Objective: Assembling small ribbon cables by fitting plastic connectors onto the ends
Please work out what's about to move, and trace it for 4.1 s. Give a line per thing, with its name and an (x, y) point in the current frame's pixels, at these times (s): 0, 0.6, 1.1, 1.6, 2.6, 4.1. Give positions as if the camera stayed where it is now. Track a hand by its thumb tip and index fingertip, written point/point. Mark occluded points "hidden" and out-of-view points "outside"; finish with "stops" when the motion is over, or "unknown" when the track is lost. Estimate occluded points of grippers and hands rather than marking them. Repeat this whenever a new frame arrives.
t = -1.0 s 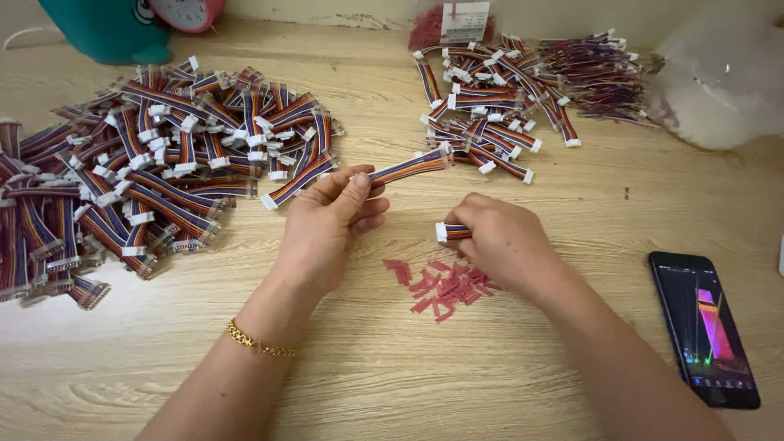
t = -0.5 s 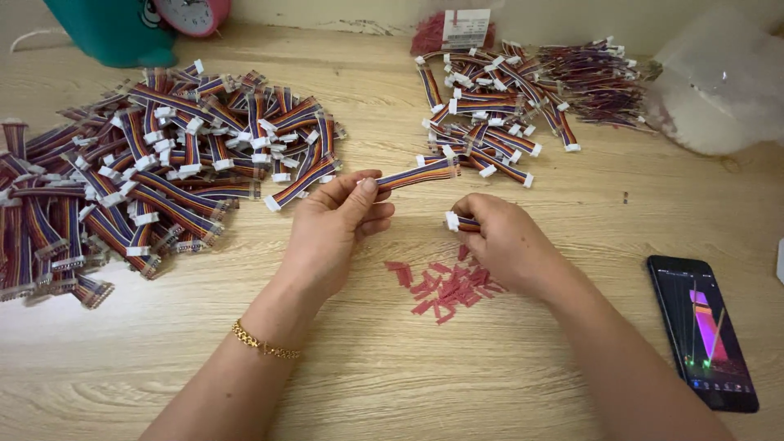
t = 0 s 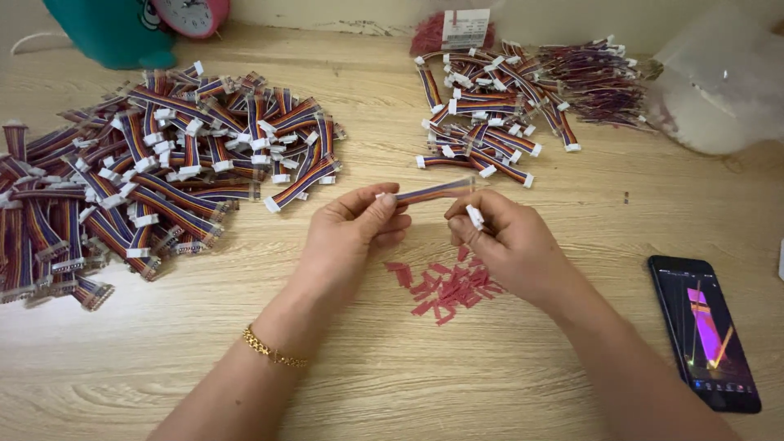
multicolored ribbon cable with bare terminals: (429, 192) (443, 231) (439, 230) (440, 229) (441, 231) (447, 235)
multicolored ribbon cable with white connector: (480, 222) (458, 253) (464, 249) (461, 247) (474, 244) (478, 253)
left hand: (390, 196)/(395, 188) (435, 227)/(425, 205) (428, 227)/(414, 202) (425, 229)/(409, 207) (423, 224)/(414, 202) (429, 231)/(423, 206)
right hand: (455, 224)/(449, 216) (441, 240)/(441, 213) (429, 251)/(437, 215) (429, 247)/(438, 220) (437, 242)/(435, 218) (445, 244)/(444, 224)

